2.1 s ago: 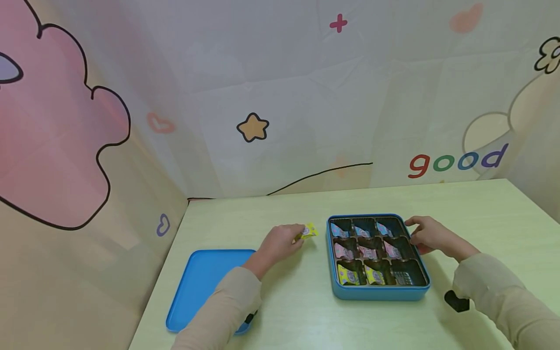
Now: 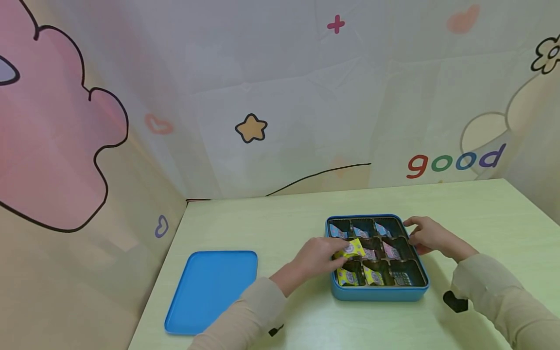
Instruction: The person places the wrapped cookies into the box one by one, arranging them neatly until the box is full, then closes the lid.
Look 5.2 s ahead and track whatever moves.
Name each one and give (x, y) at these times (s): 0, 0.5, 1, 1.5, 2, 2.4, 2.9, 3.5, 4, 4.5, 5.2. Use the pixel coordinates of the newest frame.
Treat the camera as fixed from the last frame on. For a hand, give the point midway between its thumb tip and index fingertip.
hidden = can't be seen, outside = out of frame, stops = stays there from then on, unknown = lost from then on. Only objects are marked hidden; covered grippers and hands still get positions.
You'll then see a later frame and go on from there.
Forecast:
yellow wrapped cookie: (352, 249) (361, 254) (372, 259) (382, 264) (389, 267) (395, 268) (399, 270) (406, 272) hidden hidden (400, 275)
left hand: (346, 246) (354, 250) (364, 255) (375, 259) (381, 263) (386, 264) (391, 265) (392, 271) (397, 273) (399, 272) (395, 268)

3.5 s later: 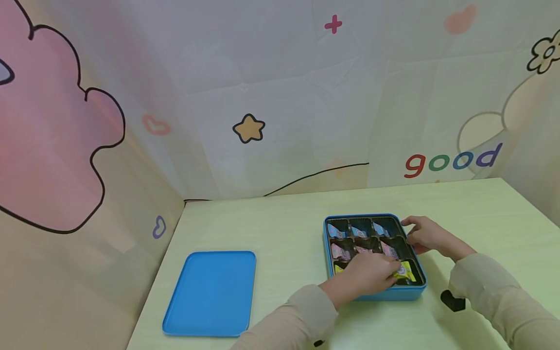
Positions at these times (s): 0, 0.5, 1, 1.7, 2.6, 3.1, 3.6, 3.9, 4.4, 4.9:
left hand: (390, 270) (395, 272) (397, 272) (392, 267) (374, 265) (361, 262) (347, 259) (339, 257) (324, 254) (307, 252)
right hand: (398, 229) (398, 229) (399, 229) (398, 230) (398, 229) (398, 229) (398, 229) (396, 226) (387, 220) (378, 219)

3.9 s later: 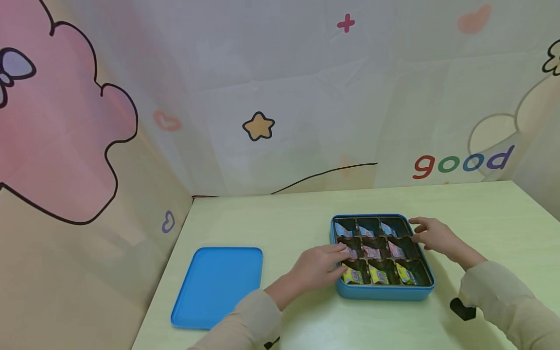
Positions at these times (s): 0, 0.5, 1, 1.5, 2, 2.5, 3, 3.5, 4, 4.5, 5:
left hand: (346, 256) (331, 253) (314, 250) (294, 247) (277, 244) (258, 241) (239, 241) (222, 245) (210, 249) (207, 252) (205, 256)
right hand: (404, 226) (395, 220) (386, 220) (373, 219) (361, 220) (349, 224) (343, 228) (332, 235) (323, 241) (311, 245) (298, 257)

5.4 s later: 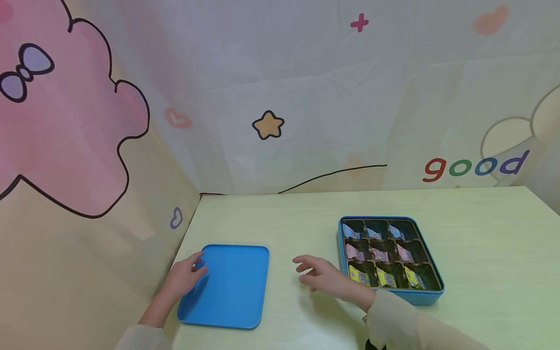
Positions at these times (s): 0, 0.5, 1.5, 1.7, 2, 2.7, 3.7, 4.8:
right hand: (297, 261) (292, 263) (277, 265) (275, 265) (273, 262) stops

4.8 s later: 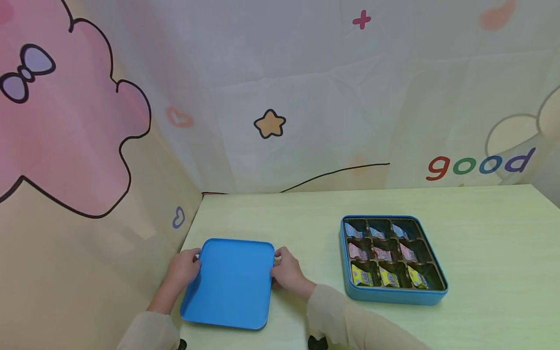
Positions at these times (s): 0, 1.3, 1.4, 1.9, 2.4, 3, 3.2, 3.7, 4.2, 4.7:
blue square box lid: (229, 282) (240, 267) (241, 266) (248, 257) (254, 250) (261, 237) (263, 234) (268, 226) (275, 219) (283, 212)
left hand: (208, 250) (212, 237) (213, 235) (218, 229) (222, 222) (227, 211) (228, 210) (232, 205) (239, 201) (246, 199)
right hand: (276, 258) (285, 236) (286, 235) (293, 228) (297, 222) (304, 210) (306, 207) (311, 198) (318, 193) (324, 189)

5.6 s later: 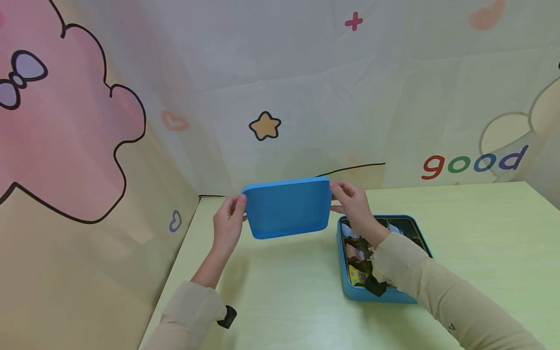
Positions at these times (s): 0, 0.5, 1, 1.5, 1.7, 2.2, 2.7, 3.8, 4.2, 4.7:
blue square box lid: (288, 208) (292, 208) (300, 206) (306, 202) (310, 201) (319, 202) (327, 203) (354, 205) (363, 209) (365, 215)
left hand: (251, 195) (255, 194) (263, 193) (268, 194) (272, 194) (280, 195) (289, 197) (312, 206) (321, 210) (330, 212)
right hand: (328, 185) (331, 185) (339, 184) (345, 183) (349, 182) (358, 182) (367, 184) (392, 188) (397, 192) (395, 198)

